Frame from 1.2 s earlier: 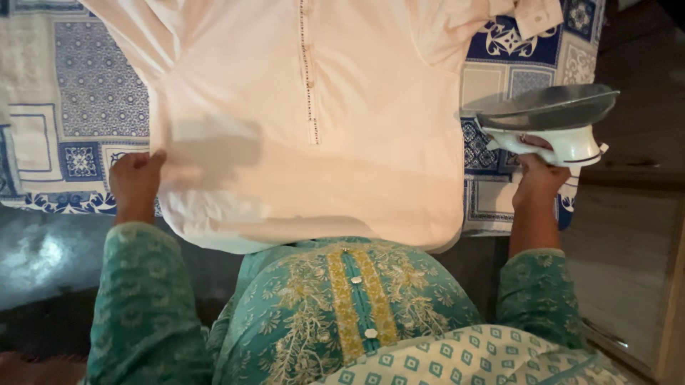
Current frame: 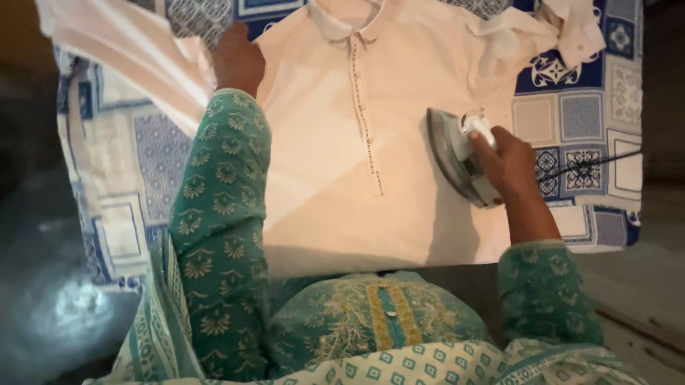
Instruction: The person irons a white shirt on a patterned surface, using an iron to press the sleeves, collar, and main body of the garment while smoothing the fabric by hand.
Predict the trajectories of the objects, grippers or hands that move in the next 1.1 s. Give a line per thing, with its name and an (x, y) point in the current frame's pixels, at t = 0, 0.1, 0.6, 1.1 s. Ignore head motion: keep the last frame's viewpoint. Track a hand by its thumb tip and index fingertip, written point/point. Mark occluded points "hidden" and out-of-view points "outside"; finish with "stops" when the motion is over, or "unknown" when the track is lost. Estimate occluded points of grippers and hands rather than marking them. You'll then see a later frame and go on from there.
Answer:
white and steel clothes iron: (463, 156) (460, 156) (458, 144) (455, 134)
white collared shirt: (369, 150) (367, 147) (363, 137) (363, 137)
left hand: (254, 45)/(245, 30) (257, 45)/(244, 27) (256, 23)/(254, 15) (251, 11)/outside
right hand: (475, 134)/(489, 146) (472, 136)/(485, 148) (471, 129)/(484, 140) (468, 118)/(482, 130)

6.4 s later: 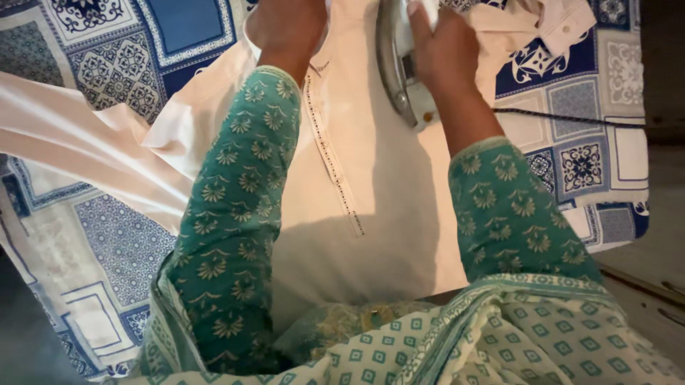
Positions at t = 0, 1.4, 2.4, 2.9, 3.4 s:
white and steel clothes iron: (407, 59) (369, 36) (415, 90) (410, 97) (459, 220)
white collared shirt: (345, 184) (341, 188) (342, 202) stops
left hand: outside/(301, 6) (294, 30)/(280, 11) (195, 270)/(143, 273) (201, 275)/(150, 280) (199, 280)/(152, 282)
right hand: (412, 7)/(432, 22) outside (419, 42)/(438, 60) (409, 47)/(427, 40) (457, 207)/(477, 205)

